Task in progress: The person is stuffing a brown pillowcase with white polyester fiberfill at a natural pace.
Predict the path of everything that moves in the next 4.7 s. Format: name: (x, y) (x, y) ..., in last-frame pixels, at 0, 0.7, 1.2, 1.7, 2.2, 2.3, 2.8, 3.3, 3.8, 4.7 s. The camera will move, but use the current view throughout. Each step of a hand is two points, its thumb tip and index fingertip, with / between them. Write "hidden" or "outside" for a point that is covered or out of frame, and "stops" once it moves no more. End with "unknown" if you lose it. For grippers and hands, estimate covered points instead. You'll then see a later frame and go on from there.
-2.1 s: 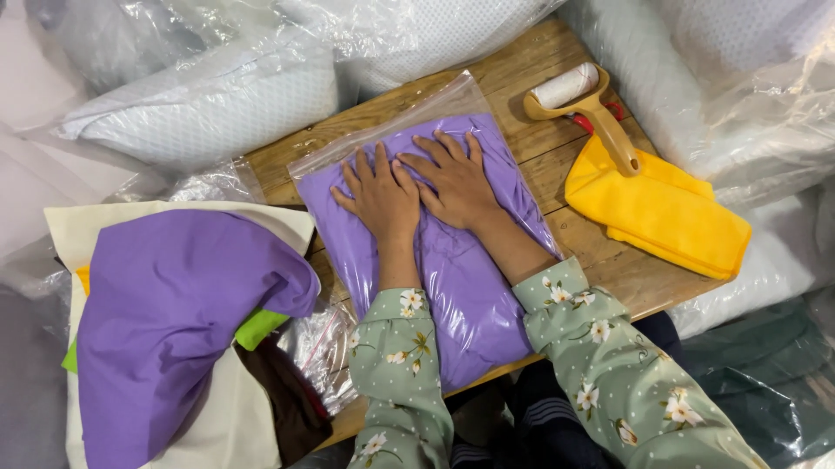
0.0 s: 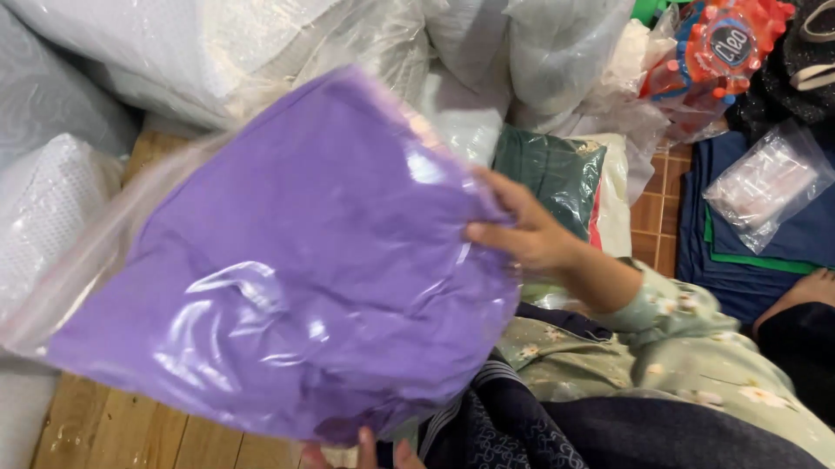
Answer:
clear zip bag with purple fabric: (294, 267) (537, 198) outside stops
brown pillowcase with white zipper: hidden hidden hidden hidden hidden hidden outside (169, 447) outside (225, 468)
right hand: (465, 232)/(446, 179) (592, 169)/(595, 160) (325, 350)/(299, 340) outside outside outside outside (181, 462)/outside (225, 444)/(208, 438) (228, 373)/(203, 356)

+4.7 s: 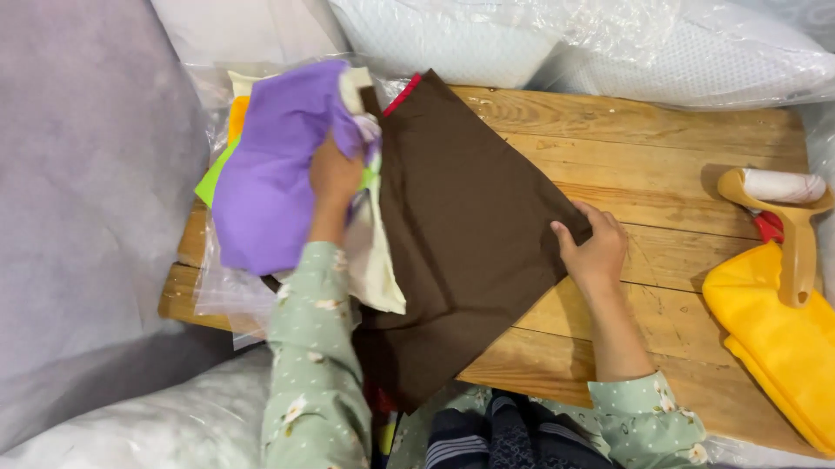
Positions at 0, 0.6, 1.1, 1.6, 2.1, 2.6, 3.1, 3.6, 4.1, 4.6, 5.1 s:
pile of purple, cream and green pillowcases: (298, 182) (306, 173) (299, 174) (345, 96) stops
brown pillowcase with white zipper: (463, 234) (467, 233) (572, 297) (572, 307) (311, 205) (295, 213) (557, 180) (551, 238) (538, 228) (544, 241) (593, 222)
red pillowcase: (402, 94) (418, 86) (515, 161) (523, 170) outside (298, 219) stops
left hand: (359, 143)/(336, 116) (364, 159)/(383, 127) (390, 210)/(395, 168) (482, 203)/(482, 212) outside (375, 229)/(304, 164) (433, 266)/(442, 209) (498, 283)/(483, 258) (464, 278)/(448, 253) (462, 280)/(440, 259) (491, 190)/(453, 165)
right hand: (554, 227)/(574, 205) (572, 226)/(578, 216) (766, 315)/(765, 310) (789, 336)/(787, 324) (634, 151)/(614, 147) (387, 143)/(373, 139) outside/(814, 128) (653, 236)/(704, 213) (609, 247)/(647, 218) (612, 244)/(653, 221) (546, 248)/(546, 229)

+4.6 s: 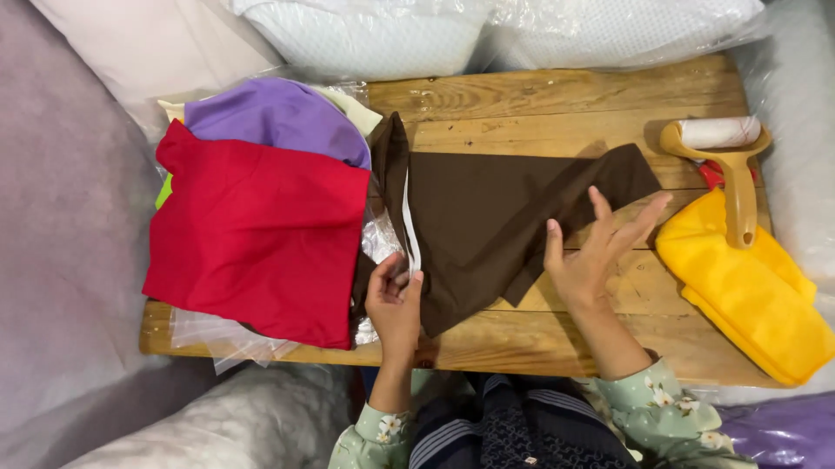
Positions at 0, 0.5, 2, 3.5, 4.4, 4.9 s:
brown pillowcase with white zipper: (489, 221) (530, 197) (517, 186) (537, 191) (560, 161) (568, 161)
left hand: (418, 270)/(394, 253) (432, 179)/(392, 159) (410, 161)/(372, 158) (442, 169)/(434, 162) (524, 216)/(528, 216) (529, 230)/(535, 225)
right hand: (551, 216)/(583, 188) (491, 228)/(490, 209) (639, 175)/(626, 150) (656, 153)/(660, 140) (549, 216)/(543, 220) (541, 244)/(558, 234)

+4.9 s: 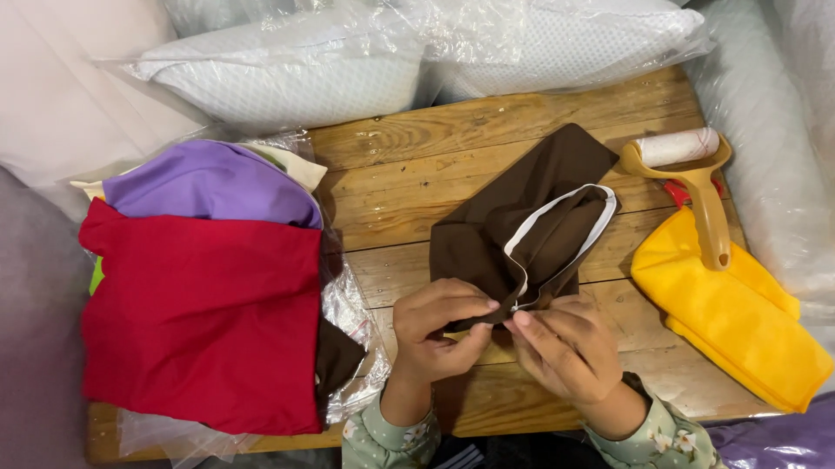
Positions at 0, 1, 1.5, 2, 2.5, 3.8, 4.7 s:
brown pillowcase with white zipper: (522, 228) (467, 280) (482, 323) (490, 193) (475, 239) (483, 255) (475, 240)
left hand: (489, 311)/(494, 307) (352, 310)/(345, 305) (252, 414)/(240, 387) (223, 207)/(212, 199) (390, 400)/(357, 373) (390, 374)/(382, 364) (365, 296)/(344, 238)
right hand: (507, 317)/(521, 313) (542, 238)/(545, 247) (786, 337)/(792, 308) outside (686, 341)/(708, 347) (655, 318)/(640, 307) (635, 257)/(618, 223)

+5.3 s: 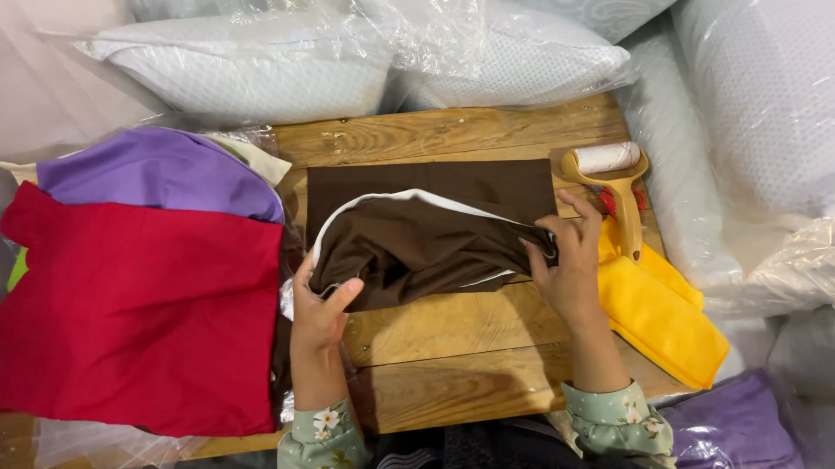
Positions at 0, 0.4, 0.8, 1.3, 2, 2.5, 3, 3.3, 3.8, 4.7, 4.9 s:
brown pillowcase with white zipper: (431, 237) (439, 240) (443, 243) (427, 248) (457, 264) (466, 284) (455, 267) (454, 264) (437, 273) (444, 286) (446, 286)
left hand: (360, 283)/(334, 237) (338, 266)/(336, 249) (349, 267)/(352, 276) (290, 252)/(327, 235) (365, 269)/(373, 271) (316, 289)/(328, 253) (361, 263)/(332, 218) (358, 286)/(340, 230) (352, 304)/(306, 231) (373, 282)/(336, 214) (378, 277)/(310, 218)
right hand: (527, 234)/(543, 223) (584, 221)/(566, 228) (563, 222)/(546, 226) (518, 255)/(517, 270) (560, 230)/(542, 206) (600, 232)/(583, 193) (576, 235)/(560, 209) (583, 246)/(595, 232) (476, 315)/(485, 246) (467, 285)/(474, 253) (468, 298)/(459, 266)

